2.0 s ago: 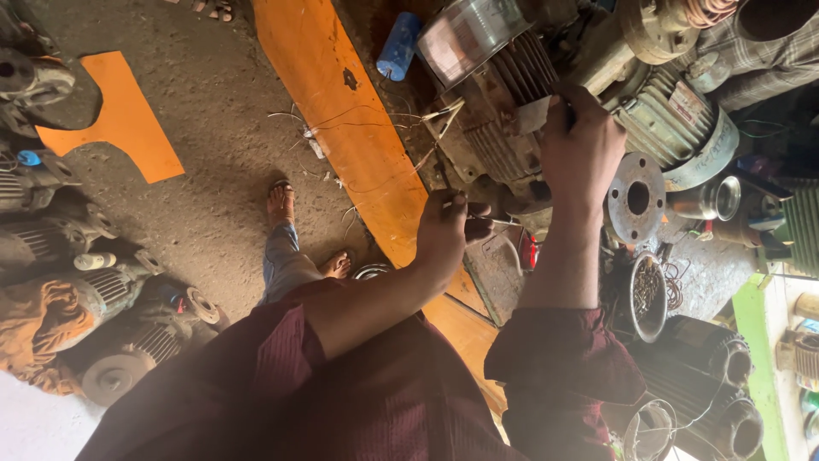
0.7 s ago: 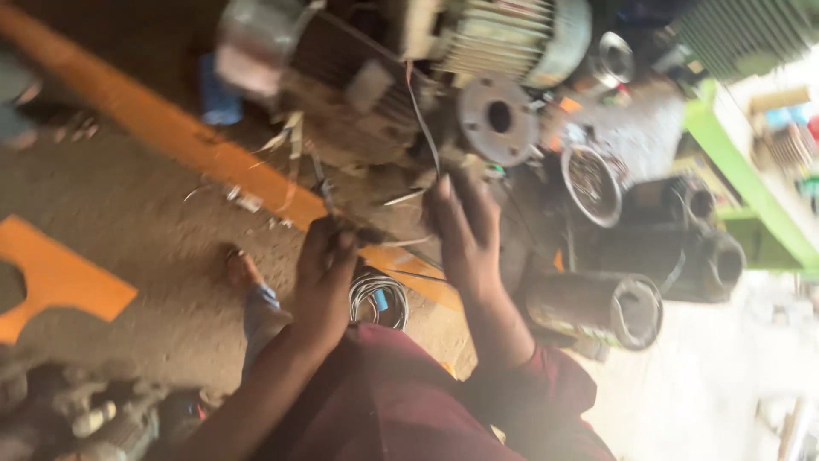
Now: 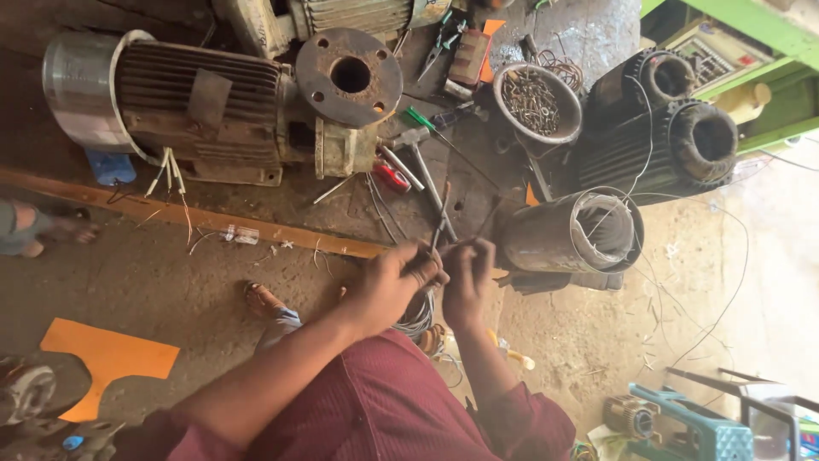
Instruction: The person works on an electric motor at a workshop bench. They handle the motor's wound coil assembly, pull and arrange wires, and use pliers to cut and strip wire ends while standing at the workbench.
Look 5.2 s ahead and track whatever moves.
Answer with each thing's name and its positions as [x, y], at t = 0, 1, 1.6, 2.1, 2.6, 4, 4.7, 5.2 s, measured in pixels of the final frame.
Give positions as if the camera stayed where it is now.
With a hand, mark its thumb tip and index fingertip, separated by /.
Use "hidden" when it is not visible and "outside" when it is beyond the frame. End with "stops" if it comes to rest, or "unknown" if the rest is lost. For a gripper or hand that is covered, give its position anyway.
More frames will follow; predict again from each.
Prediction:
ribbed pump motor with steel fan cover and flange: [218, 109] [218, 109] [218, 109] [220, 117] [246, 121] [286, 104] stops
grey test lead with taped tip: [436, 241] [644, 226] [698, 244] [720, 233] [611, 255] [454, 256] [310, 290] [303, 289]
black test lead: [484, 227] [508, 262] [705, 291] [741, 278] hidden [505, 223] [549, 276] [523, 282]
left hand: [441, 269]/[445, 269] [383, 259]/[390, 240] [294, 233]/[299, 226] [372, 142]/[354, 101] [395, 115]/[377, 79] [450, 302]/[455, 259] [321, 354]/[332, 349] [305, 352]/[317, 347]
right hand: [465, 248]/[464, 243] [586, 258]/[583, 256] [641, 289]/[637, 297] [685, 291]/[667, 301] [742, 291]/[712, 288] [480, 273]/[480, 266] [523, 334]/[524, 313] [504, 330]/[505, 314]

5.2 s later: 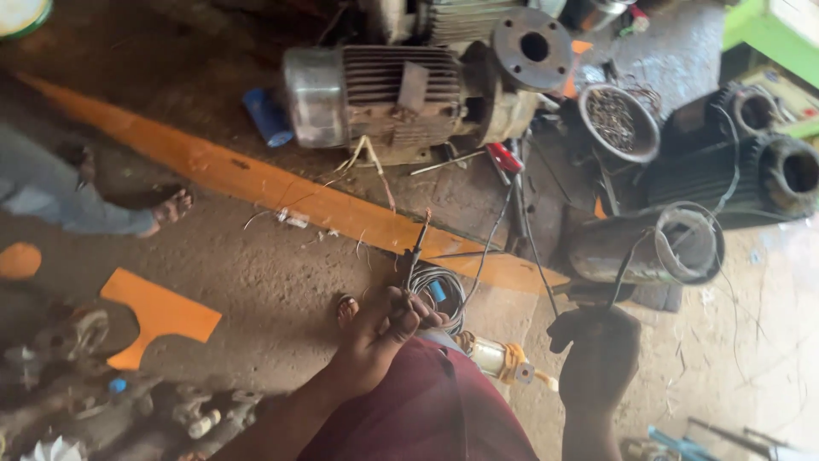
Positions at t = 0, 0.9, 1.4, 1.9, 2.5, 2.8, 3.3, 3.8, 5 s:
grey test lead with taped tip: [413, 260] [395, 261] [392, 259] [406, 249] [457, 236] [510, 226] [503, 217] [460, 222] [515, 215]
black test lead: [619, 282] [592, 213] [680, 227] [669, 250] [709, 248] [804, 210] [815, 249] [799, 194] [727, 187]
left hand: [412, 317]/[419, 315] [404, 309]/[411, 311] [408, 303]/[413, 304] [409, 298]/[416, 301] [456, 265]/[461, 267] [514, 242]/[515, 250] [502, 253]/[505, 258] [459, 273]/[466, 276] [504, 252]/[511, 255]
right hand: [598, 324]/[595, 310] [580, 260]/[570, 246] [653, 270]/[639, 262] [643, 294]/[630, 281] [731, 276]/[701, 258] [769, 262]/[743, 250] [754, 272]/[765, 265] [766, 240]/[734, 226] [708, 225]/[684, 211]

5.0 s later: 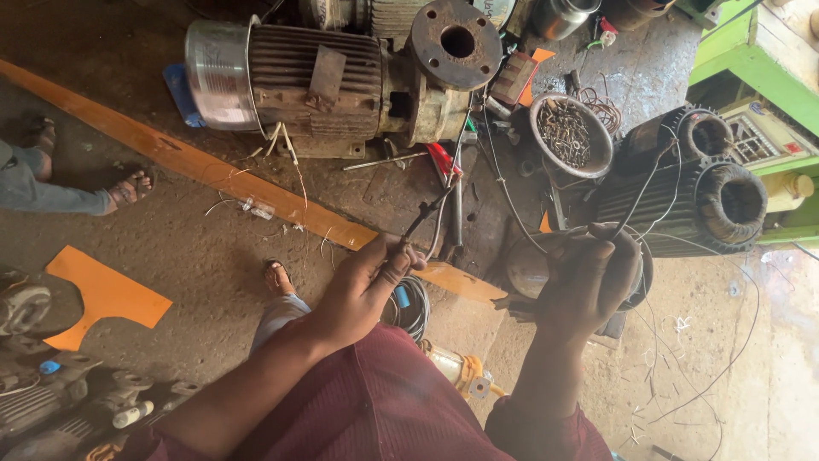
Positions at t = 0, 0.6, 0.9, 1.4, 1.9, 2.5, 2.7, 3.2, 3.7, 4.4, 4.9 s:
grey test lead with taped tip: [420, 220] [408, 205] [371, 196] [347, 196] stops
black test lead: [633, 207] [633, 200] [524, 195] [364, 173] [325, 160] [310, 159] [271, 175] [264, 157] stops
left hand: [403, 259]/[415, 263] [404, 237]/[416, 246] [379, 229]/[391, 234] [367, 222]/[379, 230] [373, 217]/[383, 220] [372, 216]/[383, 214] stops
right hand: [610, 247]/[594, 231] [612, 237]/[602, 222] [532, 219]/[535, 203] [406, 197]/[396, 177] [361, 169]/[346, 151] [336, 167]/[318, 153] [301, 174]/[282, 164] [288, 156]/[272, 148] stops

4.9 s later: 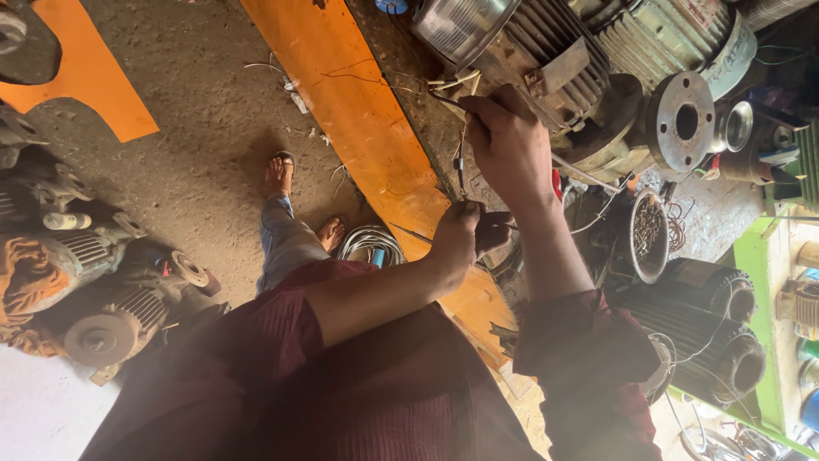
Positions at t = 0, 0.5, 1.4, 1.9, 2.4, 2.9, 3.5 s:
grey test lead with taped tip: [461, 173] [461, 172] [471, 170] [612, 233] [692, 281] [623, 296] [605, 264]
black test lead: [448, 101] [447, 101] [514, 104] [727, 300] [734, 271] [598, 287] [579, 247]
left hand: [472, 204]/[484, 209] [473, 204]/[484, 210] [470, 206]/[480, 215] [563, 260]/[563, 260] [610, 289]/[608, 277] [276, 157]/[296, 170] [172, 22]/[192, 34]
right hand: [471, 115]/[464, 101] [470, 116]/[464, 102] [525, 145]/[527, 123] [667, 301]/[640, 286] [627, 297]/[642, 305] [712, 327]/[741, 340] [675, 320]/[707, 334]

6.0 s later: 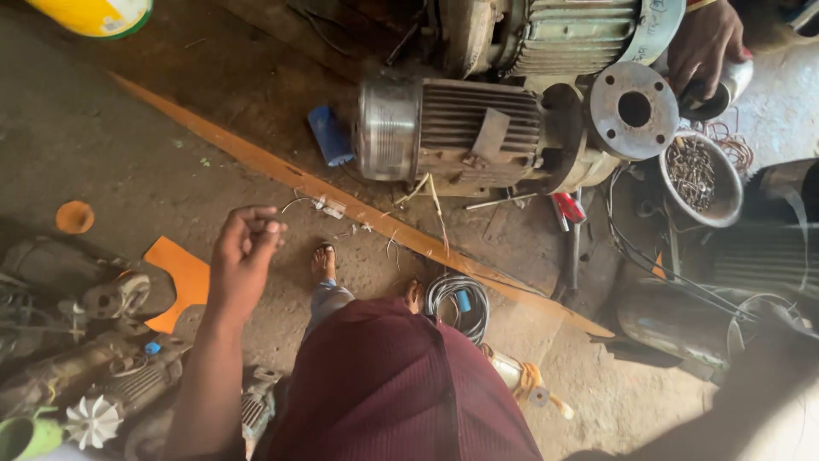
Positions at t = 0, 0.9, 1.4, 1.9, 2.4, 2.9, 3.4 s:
grey test lead with taped tip: [691, 288] [704, 256] stops
black test lead: [678, 288] [704, 259] stops
left hand: [275, 224]/[273, 210] [343, 167]/[340, 137] [334, 171]/[330, 134] [312, 162]/[310, 132] [280, 43]/[268, 17] outside unknown
right hand: [772, 295]/[796, 283] [496, 297]/[512, 280] [501, 294]/[514, 278] [515, 298]/[528, 286] [537, 342]/[548, 337] [513, 378]/[523, 372] [493, 342]/[502, 330]

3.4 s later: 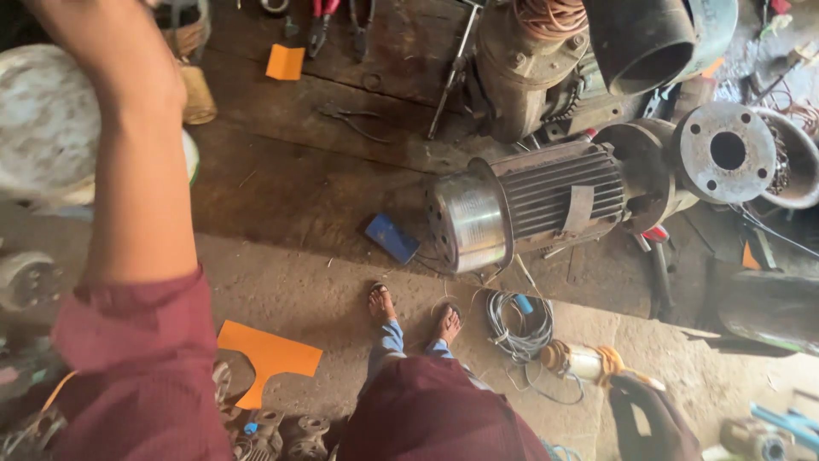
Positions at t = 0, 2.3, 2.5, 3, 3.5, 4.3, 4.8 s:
thin black wire piece: hidden [410, 351] [379, 351] [251, 340] [224, 327] [319, 303] [323, 294]
dark metal cutting pliers: [351, 120] [351, 120] [351, 120] [351, 120] [351, 120] [351, 280] [429, 366]
right hand: [617, 390]/[622, 375] [652, 392]/[672, 401] [602, 384]/[613, 385] [377, 286]/[376, 255] [364, 155]/[370, 124] [384, 323]/[373, 286] [442, 397]/[420, 337]

